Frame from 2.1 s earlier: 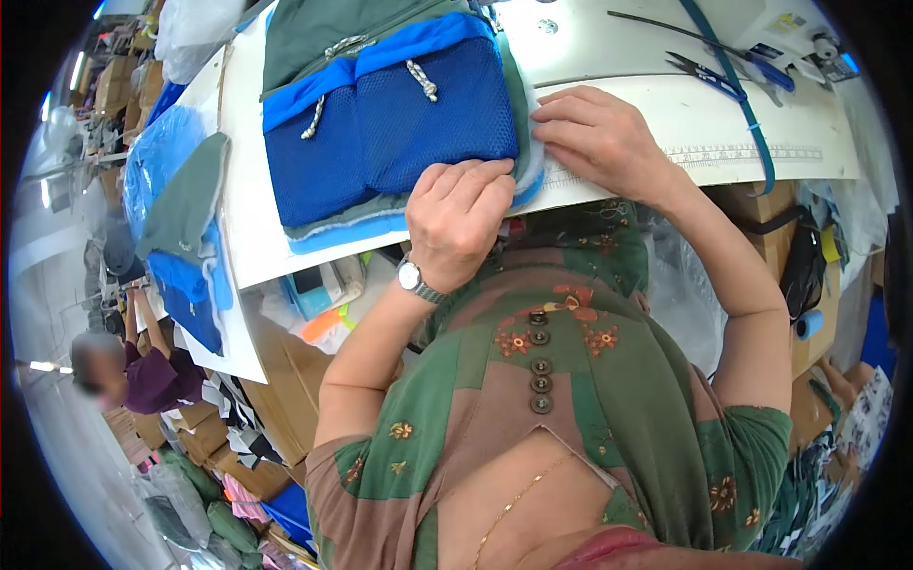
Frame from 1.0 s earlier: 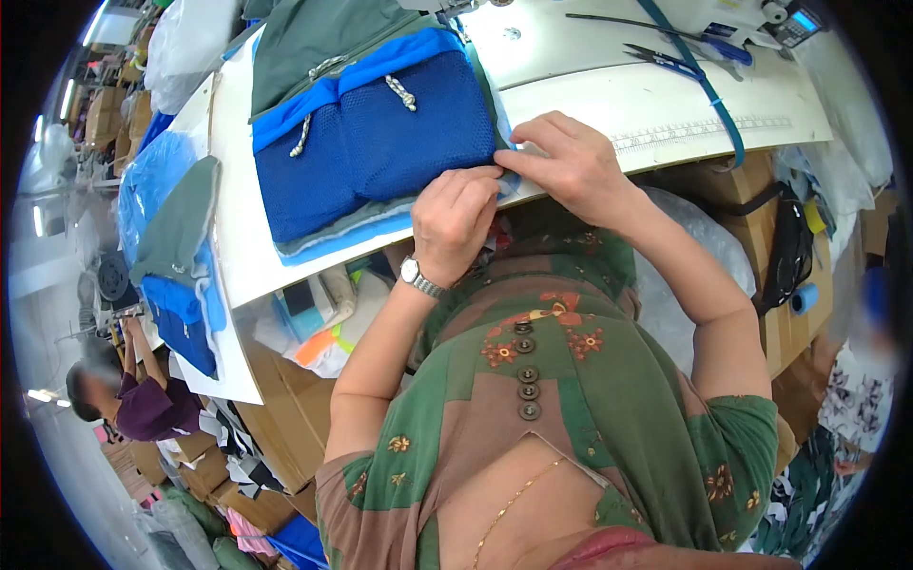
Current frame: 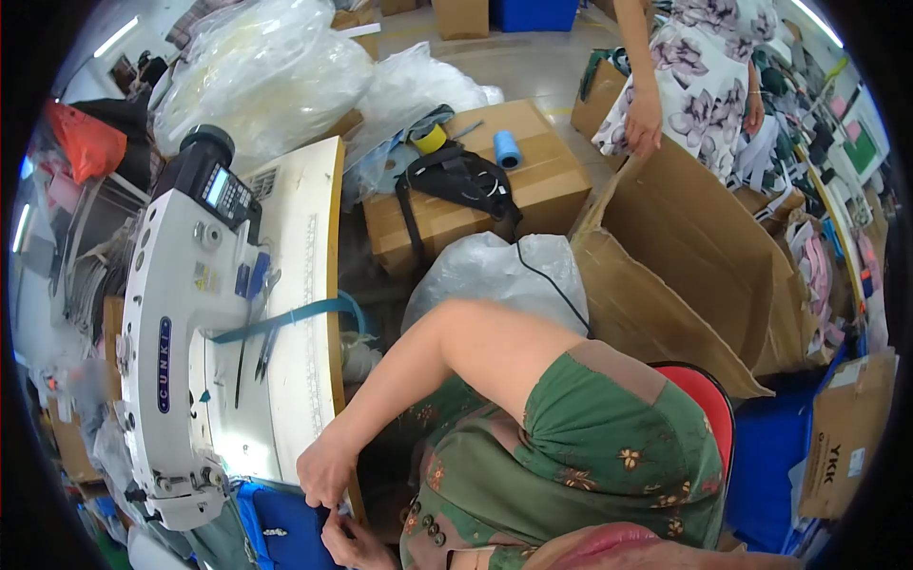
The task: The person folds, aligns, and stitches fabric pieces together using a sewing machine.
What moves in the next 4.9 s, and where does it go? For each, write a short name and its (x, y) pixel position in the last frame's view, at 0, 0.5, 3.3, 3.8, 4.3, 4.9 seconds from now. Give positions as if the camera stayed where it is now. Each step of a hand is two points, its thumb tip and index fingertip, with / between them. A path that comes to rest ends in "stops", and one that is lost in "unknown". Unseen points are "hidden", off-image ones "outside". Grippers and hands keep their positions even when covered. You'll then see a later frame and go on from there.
green fabric panel with blue mesh pockets: (260, 524) (271, 546) outside outside stops

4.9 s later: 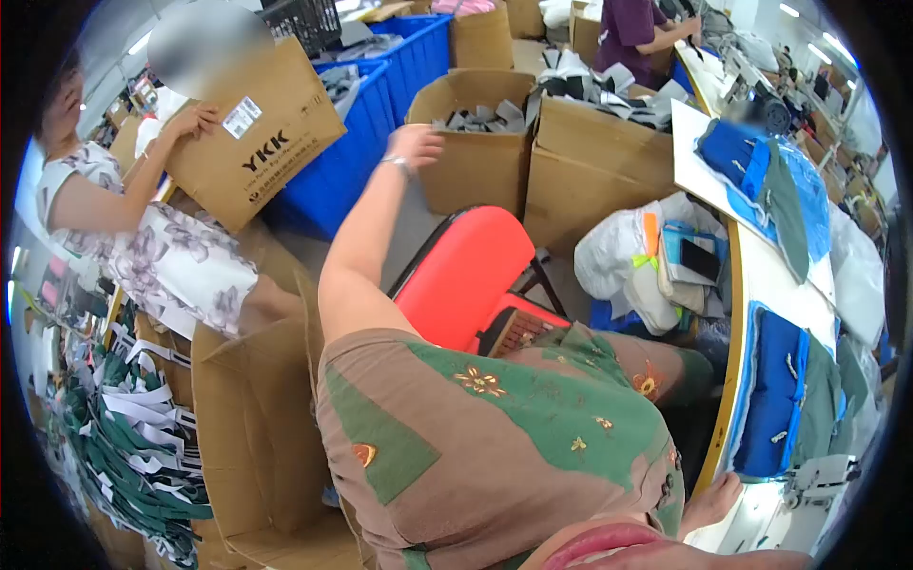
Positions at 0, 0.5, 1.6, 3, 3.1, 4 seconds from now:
green fabric panel with blue mesh pockets: (792, 399) (792, 399) (773, 457) (788, 433) (783, 432) (781, 415)
left hand: (428, 132)/(432, 133) (544, 317)/(555, 312) (622, 512)/(617, 515) (652, 403)/(652, 409) (643, 410)/(642, 416) (668, 401)/(670, 408)
right hand: (726, 475)/(727, 476) (727, 481)/(730, 482) (728, 464)/(721, 475) (722, 471)/(722, 477) (724, 468)/(721, 474) (736, 449)/(733, 453)

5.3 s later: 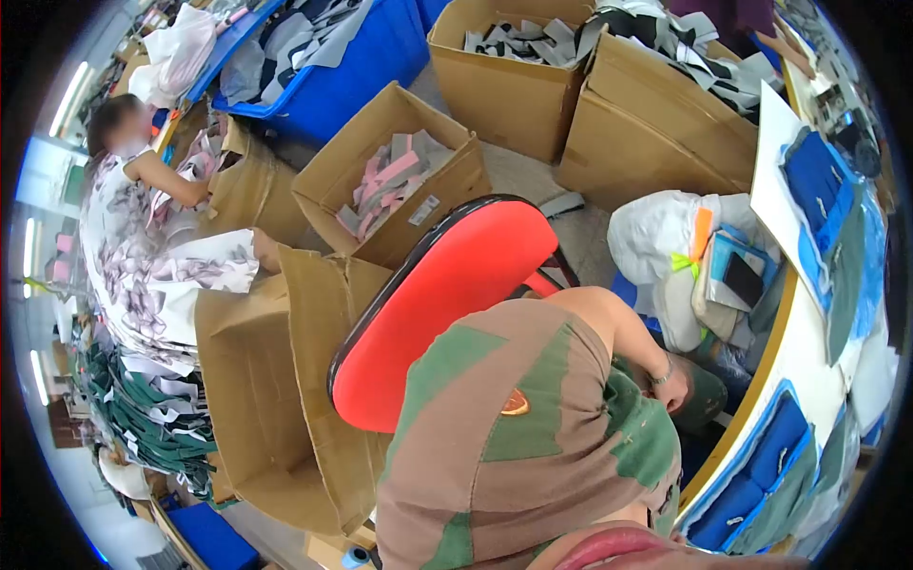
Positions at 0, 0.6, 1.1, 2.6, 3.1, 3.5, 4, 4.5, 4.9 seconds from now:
green fabric panel with blue mesh pockets: (770, 477) (767, 506) (761, 517) (769, 520) (773, 517) (773, 516) (775, 516) (779, 511) (782, 499)
left hand: (657, 411)/(660, 408) (672, 514)/(668, 516) (687, 520)/(683, 536) (700, 534)/(696, 537) (704, 529)/(702, 537) (700, 525)/(698, 538) (704, 529)/(698, 540) stops
right hand: (674, 531)/(677, 534) (667, 534)/(671, 536) (664, 536)/(668, 539) (681, 544)/(685, 546) (680, 543)/(685, 543) (680, 552)/(691, 548) (669, 553)/(684, 545) (680, 551)/(696, 546) (676, 552)/(692, 546)

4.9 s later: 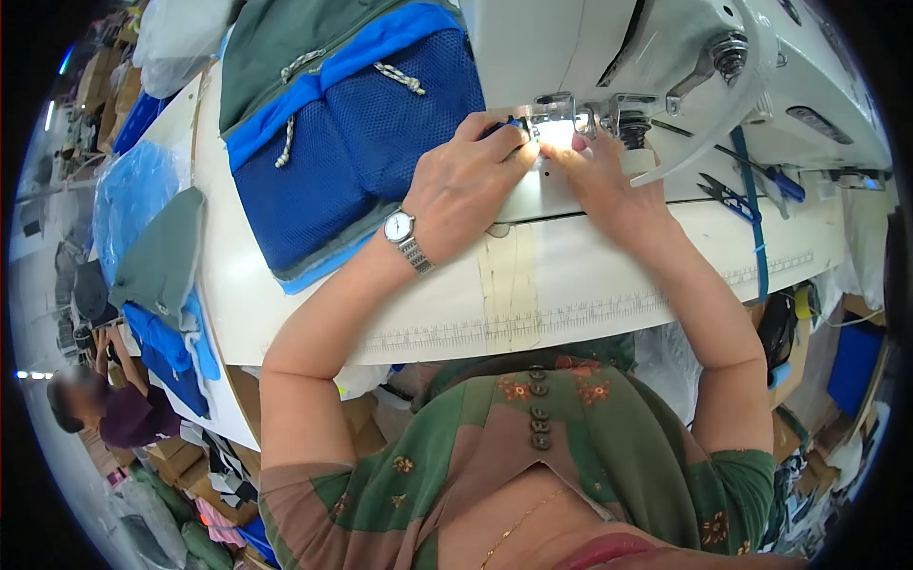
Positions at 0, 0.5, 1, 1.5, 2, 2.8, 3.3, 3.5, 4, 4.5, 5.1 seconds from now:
green fabric panel with blue mesh pockets: (328, 97) (315, 132) (310, 136) (308, 148) (311, 202) (303, 323) (327, 355) (336, 359) (352, 378) (351, 388) (343, 408)
left hand: (507, 171)/(532, 152) (508, 172)/(530, 150) (476, 172)/(500, 153) (483, 189)/(518, 161) (502, 201)/(523, 158) (458, 416)/(447, 407) (445, 405)/(458, 400) (436, 374)/(454, 361) (456, 397)/(472, 385) (457, 397)/(474, 383) (459, 408)/(469, 399)
right hand: (579, 174)/(549, 154) (576, 162)/(568, 150) (576, 162)/(553, 147) (575, 163)/(545, 148) (582, 158)/(551, 142) (577, 121)/(581, 106) (499, 366)/(496, 346) (464, 344)/(459, 321) (464, 362)/(458, 352) (470, 372)/(465, 369) (503, 367)/(490, 360)

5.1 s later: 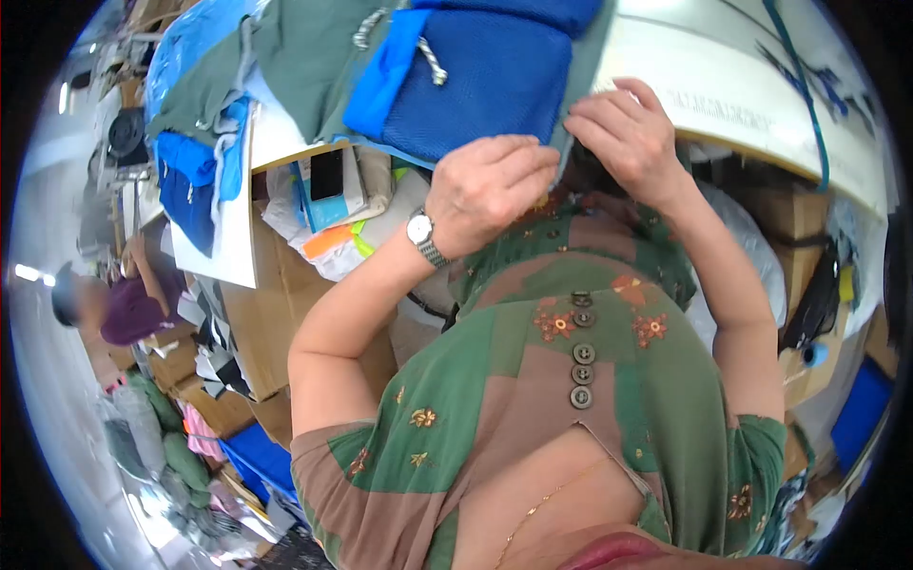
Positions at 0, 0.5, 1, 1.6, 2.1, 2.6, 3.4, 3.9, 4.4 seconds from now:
green fabric panel with blue mesh pockets: (414, 57) (405, 67) (408, 17) outside outside outside outside outside outside
left hand: (531, 187)/(547, 169) (555, 171)/(555, 167) (584, 65)/(590, 55) (619, 79)/(622, 36) (606, 50)/(621, 21) (622, 53)/(628, 13) (603, 9)/outside (611, 76)/(623, 55) (617, 72)/(625, 63)
right hand: (589, 139)/(577, 121) (592, 105)/(585, 102) (598, 135)/(593, 126) (651, 171)/(658, 165) (659, 145)/(664, 136) (659, 91)/(663, 84) (638, 26)/(642, 20) (655, 35)/(638, 27) (654, 75)/(651, 62)

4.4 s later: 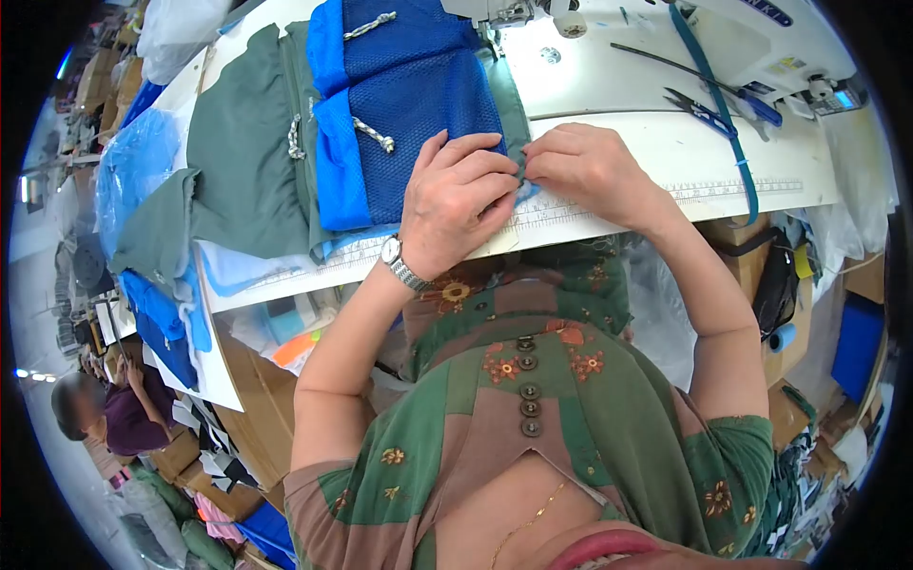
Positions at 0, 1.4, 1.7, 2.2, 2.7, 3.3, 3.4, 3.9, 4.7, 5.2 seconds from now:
green fabric panel with blue mesh pockets: (340, 107) (336, 38) (333, 35) (316, 68) (311, 97) (298, 163) (300, 157) (305, 139) (306, 140) (332, 172)
left hand: (504, 194)/(510, 185) (470, 131)/(492, 113) (472, 105)/(490, 79) (483, 100)/(496, 73) (491, 92)/(500, 75) (360, 295)/(346, 250) (356, 268)/(352, 235) (466, 102)/(465, 86) (464, 101)/(478, 82) (483, 98)/(489, 82)
right hand: (545, 181)/(538, 172) (548, 130)/(520, 104) (522, 92)/(530, 82) (548, 87)/(519, 72) (539, 81)/(545, 57) (561, 70)/(545, 64) (559, 75)/(545, 65) (529, 88)/(503, 71) (520, 104)/(509, 89) (524, 94)/(515, 80)

